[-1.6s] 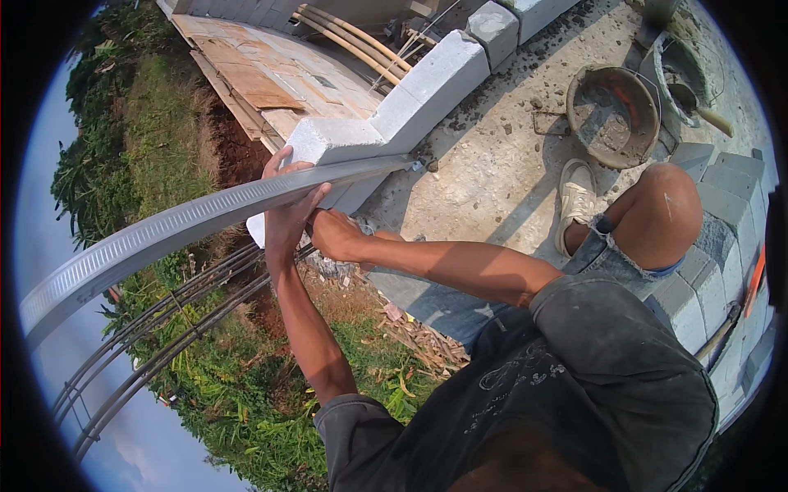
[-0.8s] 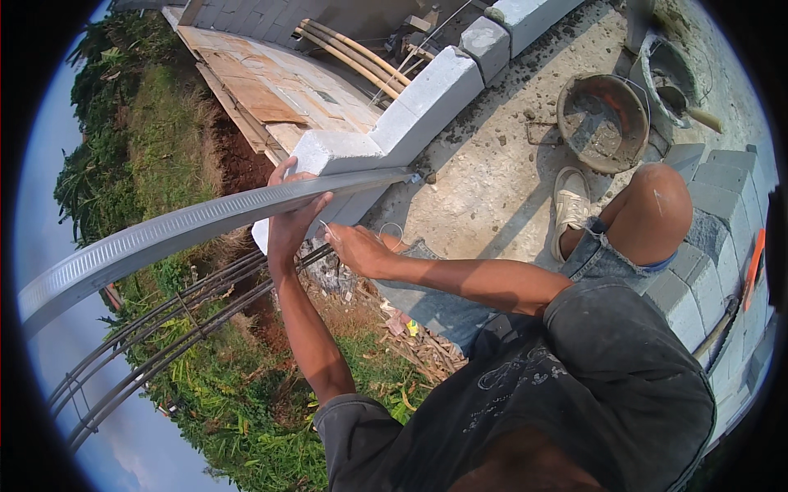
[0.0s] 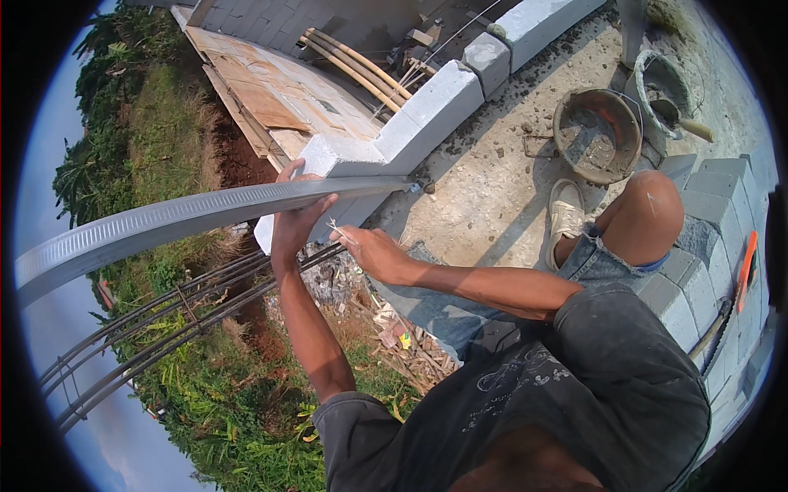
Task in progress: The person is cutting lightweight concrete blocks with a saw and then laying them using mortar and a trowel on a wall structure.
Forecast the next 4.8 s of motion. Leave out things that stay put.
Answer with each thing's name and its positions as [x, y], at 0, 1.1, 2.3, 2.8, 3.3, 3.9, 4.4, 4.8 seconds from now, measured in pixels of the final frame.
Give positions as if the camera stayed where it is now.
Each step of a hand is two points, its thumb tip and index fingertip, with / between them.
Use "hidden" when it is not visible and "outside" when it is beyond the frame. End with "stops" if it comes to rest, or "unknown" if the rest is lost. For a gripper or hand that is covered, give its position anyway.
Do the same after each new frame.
thin white string line: [337, 230] [340, 172] [228, 172] [218, 226] [330, 232] [331, 217] [243, 160] [246, 204]
left hand: [336, 199]/[305, 163] [333, 194]/[302, 163] [251, 196]/[248, 169] [247, 235]/[247, 211] [362, 250]/[360, 239] [376, 242]/[387, 234] [233, 181]/[250, 157] [253, 187]/[251, 177]
right hand: [348, 239]/[340, 236] [369, 153]/[367, 151] [234, 162]/[236, 157] [198, 172]/[190, 166] [305, 189]/[317, 170] [339, 205]/[333, 216] [271, 130]/[275, 121] [228, 164]/[223, 157]

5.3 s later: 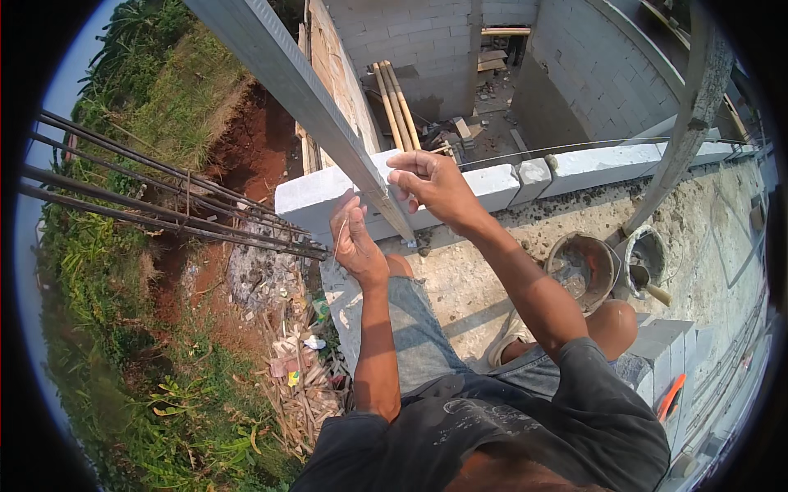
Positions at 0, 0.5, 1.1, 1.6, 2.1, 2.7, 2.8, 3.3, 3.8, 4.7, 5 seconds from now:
white lightweight concrete block: [330, 194] [330, 194] [330, 194] [330, 194] [330, 194] [330, 194] [330, 194] [348, 195] stops
thin white string line: [369, 197] [381, 195] [367, 152] [367, 150] [359, 169] [361, 178] [375, 183] stops
left hand: [350, 208]/[353, 199] [397, 222]/[404, 213] [381, 172]/[366, 152] [376, 175]/[363, 148] [355, 176]/[357, 151] [347, 182]/[324, 139] [311, 185]/[300, 140] [311, 215]/[301, 164] [312, 218]/[311, 170] stops
right hand: [385, 167]/[385, 164] [379, 187]/[366, 201] [375, 142]/[374, 140] [363, 140]/[355, 140] [334, 96]/[317, 76] [572, 186]/[569, 170] [560, 205]/[559, 189] [443, 213]/[428, 174] [411, 199]/[409, 159] stops

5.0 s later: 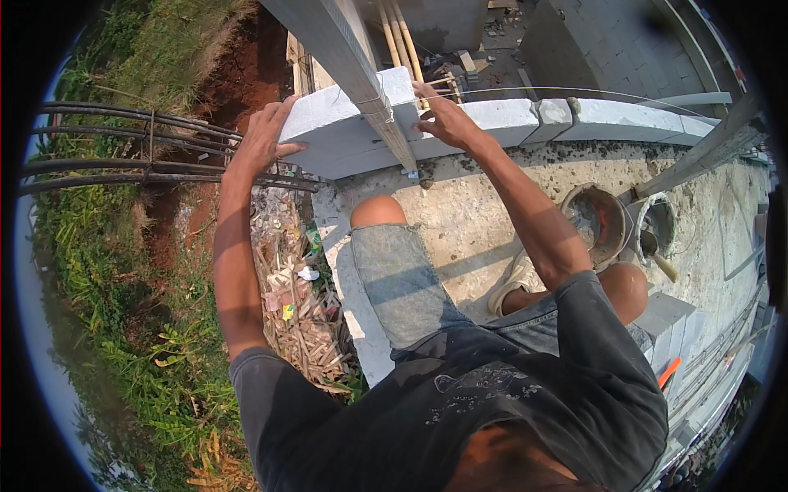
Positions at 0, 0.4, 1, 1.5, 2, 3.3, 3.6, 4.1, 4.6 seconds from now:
white lightweight concrete block: [345, 121] [339, 117] [322, 86] [219, 126] [315, 242] [473, 247] [472, 249] [479, 229] [482, 179]
wooden-handled trowel: [656, 255] [656, 255] [656, 255] [656, 255] [656, 255] [649, 238] [648, 238] [663, 257] [653, 242]
left hand: [301, 151]/[297, 97] [347, 128]/[331, 81] [315, 80]/[283, 42] [203, 160]/[147, 189] [278, 288]/[291, 255] [455, 229]/[474, 227] [458, 237]/[481, 239] [482, 223]/[513, 232] [440, 179]/[469, 167]
right hand: [416, 123]/[412, 83] [420, 126]/[422, 81] [514, 179]/[526, 148] [544, 190]/[548, 154] [693, 228]/[694, 218] [652, 238]/[653, 247] [650, 237]/[641, 242] [665, 269]/[654, 266] [675, 331]/[662, 303]

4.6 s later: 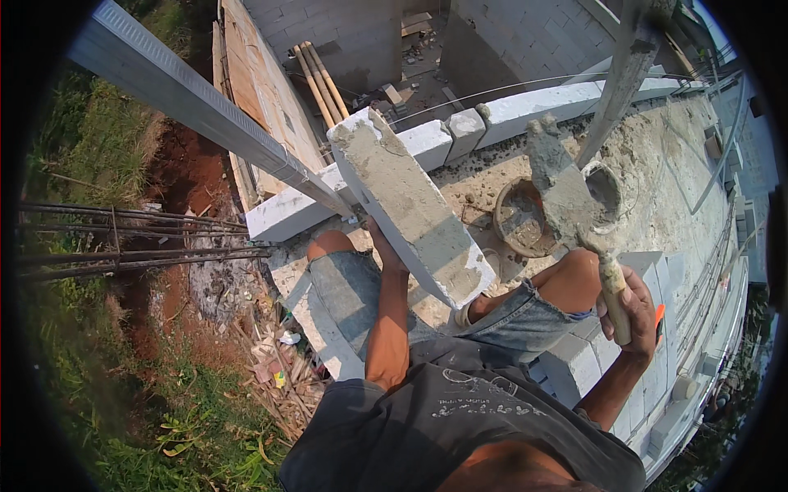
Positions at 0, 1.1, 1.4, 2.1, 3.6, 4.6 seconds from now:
white lightweight concrete block: [409, 207] [429, 211] [426, 214] [409, 201] [424, 239] [186, 341]
wooden-handled trowel: [574, 209] [527, 156] [484, 184] [565, 288] [559, 281] [595, 209]
left hand: [371, 217]/[395, 199] [387, 211]/[416, 196] [385, 221]/[421, 206] [381, 224]/[412, 212] [377, 242]/[401, 232] [169, 418]/[159, 382]
right hand: [627, 281]/[607, 261] [588, 241]/[585, 191] [565, 240]/[547, 199] [614, 335]/[610, 299] [665, 283]/[642, 270] [584, 197]/[575, 186]

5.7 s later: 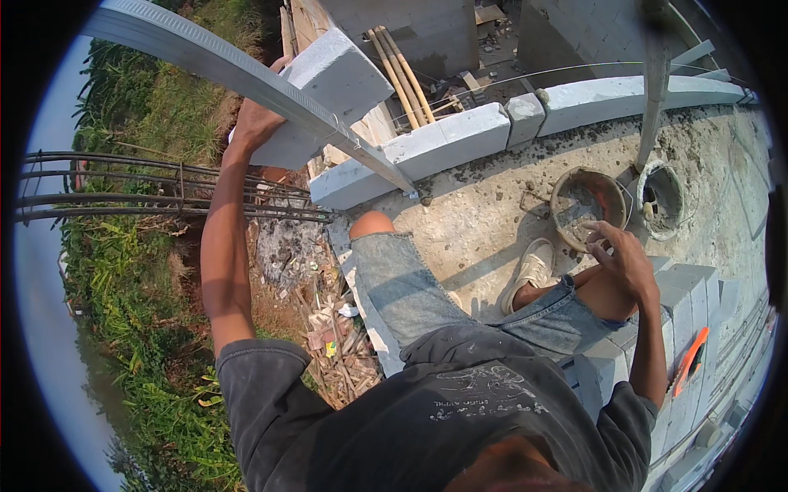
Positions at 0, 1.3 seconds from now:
white lightweight concrete block: [314, 98] [335, 156]
left hand: [301, 103]/[283, 59] [326, 165]/[323, 124]

